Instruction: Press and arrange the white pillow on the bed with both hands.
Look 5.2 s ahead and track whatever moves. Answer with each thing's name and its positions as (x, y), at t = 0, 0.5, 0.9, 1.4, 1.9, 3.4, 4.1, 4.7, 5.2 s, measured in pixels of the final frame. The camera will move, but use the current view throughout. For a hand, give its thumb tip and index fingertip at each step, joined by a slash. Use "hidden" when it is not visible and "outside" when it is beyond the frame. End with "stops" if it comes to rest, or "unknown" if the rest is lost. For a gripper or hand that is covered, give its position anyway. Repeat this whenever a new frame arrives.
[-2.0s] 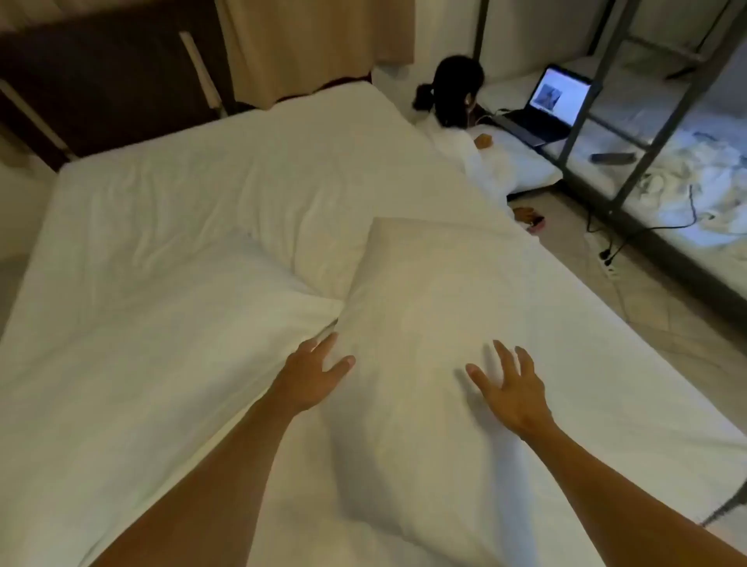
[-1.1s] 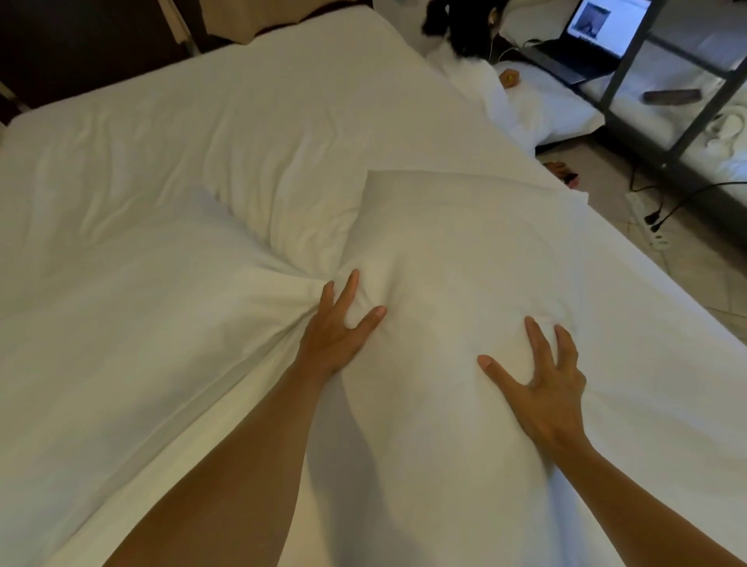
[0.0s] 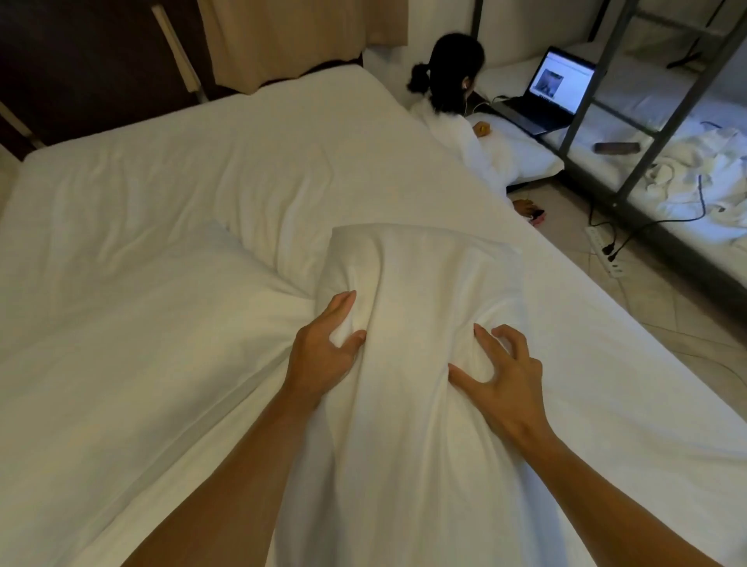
white pillow: (414, 415) (305, 456) outside hidden hidden hidden hidden hidden hidden
left hand: (361, 335)/(351, 293) (200, 367)/(186, 311) outside unknown
right hand: (449, 368)/(478, 328) (342, 391)/(389, 311) unknown

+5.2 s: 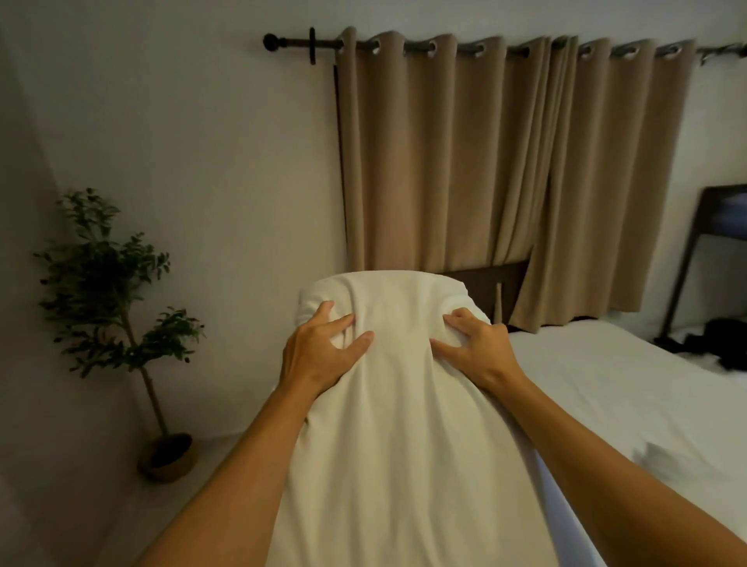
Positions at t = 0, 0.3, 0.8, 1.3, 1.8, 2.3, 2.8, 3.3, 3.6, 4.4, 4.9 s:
white pillow: (406, 433) (420, 386) (448, 327) (459, 306) (475, 299) (477, 290) (478, 280) (492, 278) (522, 287) (579, 320) (579, 333)
left hand: (369, 336)/(354, 315) (394, 310)/(384, 294) (435, 279)/(427, 272) (455, 264)/(454, 259) (477, 261)/(478, 257) (479, 260)/(483, 258) (482, 253)/(489, 254) (490, 253)/(497, 254) (520, 264)/(524, 263) (580, 304)/(582, 302) (581, 316)/(583, 314)
right hand: (428, 338)/(444, 318) (441, 313)/(459, 304) (470, 285)/(485, 279) (480, 269)/(500, 268) (501, 267)/(520, 268) (501, 267)/(518, 268) (498, 258)/(516, 267) (512, 263)/(530, 265) (540, 271)/(556, 274) (600, 314)/(611, 316) (601, 326)/(614, 329)

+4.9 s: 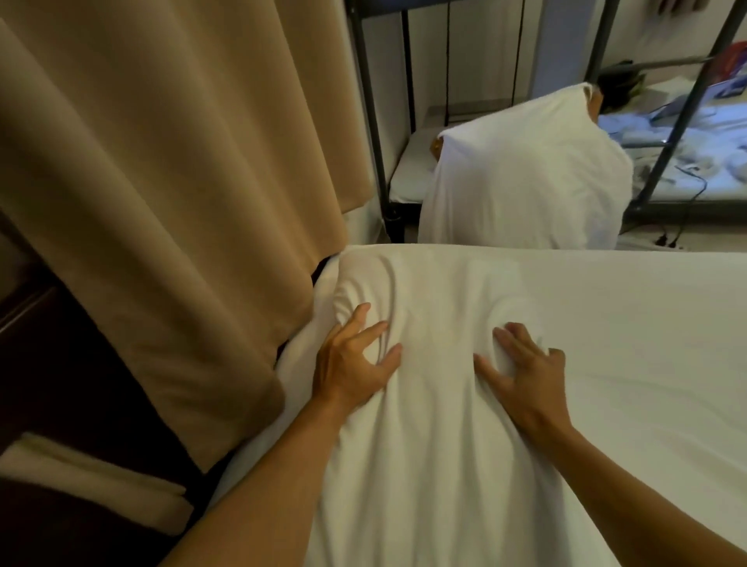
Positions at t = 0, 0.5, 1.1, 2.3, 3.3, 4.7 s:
white pillow: (438, 415) (414, 415) (414, 416) (421, 390) (417, 418) (419, 405)
left hand: (398, 348)/(387, 326) (372, 356)/(361, 345) (341, 361)/(339, 351) (419, 317)/(414, 293) (385, 347)/(370, 325) (398, 350)/(391, 324)
right hand: (477, 353)/(495, 330) (454, 366)/(473, 341) (461, 375)/(487, 349) (432, 321)/(443, 297) (443, 356)/(466, 323) (431, 347)/(440, 320)

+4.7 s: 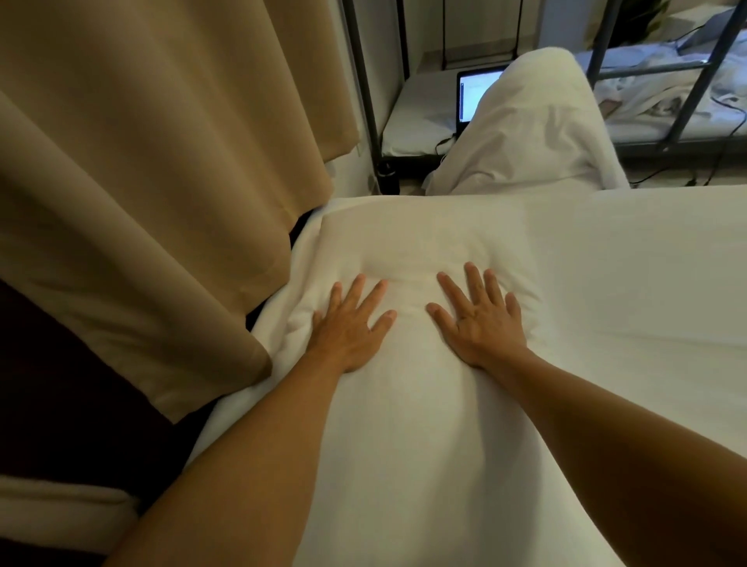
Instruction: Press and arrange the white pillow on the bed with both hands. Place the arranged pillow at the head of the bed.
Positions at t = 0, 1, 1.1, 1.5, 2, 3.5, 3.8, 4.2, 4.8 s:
white pillow: (420, 380) (420, 428) stops
left hand: (391, 312)/(382, 281) (210, 538)/(207, 420) unknown
right hand: (433, 306)/(444, 274) (493, 547)/(534, 480) outside unknown

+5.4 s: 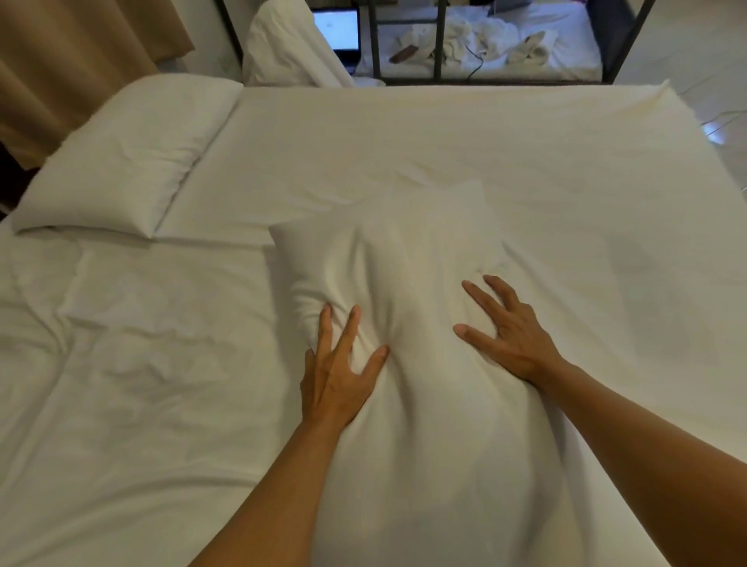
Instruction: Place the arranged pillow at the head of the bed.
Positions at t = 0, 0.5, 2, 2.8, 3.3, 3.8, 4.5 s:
white pillow: (426, 380) (415, 383) (410, 382) (397, 387) (391, 383) (379, 395) (378, 413)
left hand: (384, 348)/(354, 304) (349, 352)/(351, 312) (374, 364)/(351, 315) (313, 366)/(320, 330) (310, 375)/(320, 330) (266, 387)/(280, 331) (325, 412)/(301, 362)
right hand: (460, 327)/(467, 281) (460, 321)/(460, 282) (426, 350)/(434, 298) (414, 368)/(443, 304) (435, 343)/(424, 310) (417, 338)/(431, 301) (393, 408)/(419, 352)

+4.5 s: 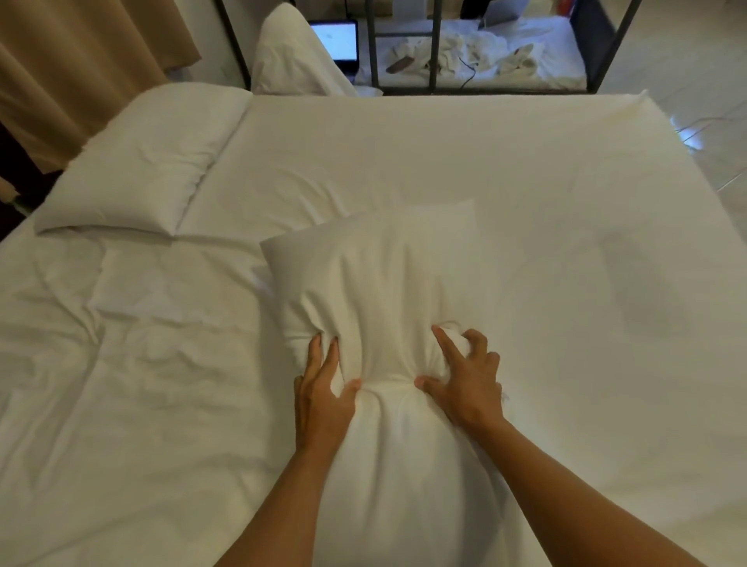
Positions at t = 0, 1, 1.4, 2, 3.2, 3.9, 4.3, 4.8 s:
white pillow: (394, 392) (385, 385) (384, 382) (370, 372) outside outside outside outside
left hand: (356, 381)/(333, 338) (305, 378)/(316, 332) (347, 355)/(308, 332) (296, 323)/(292, 305) outside outside outside outside
right hand: (416, 376)/(437, 327) (420, 339)/(418, 322) (395, 350)/(417, 325) (410, 294)/(418, 279) outside outside outside outside

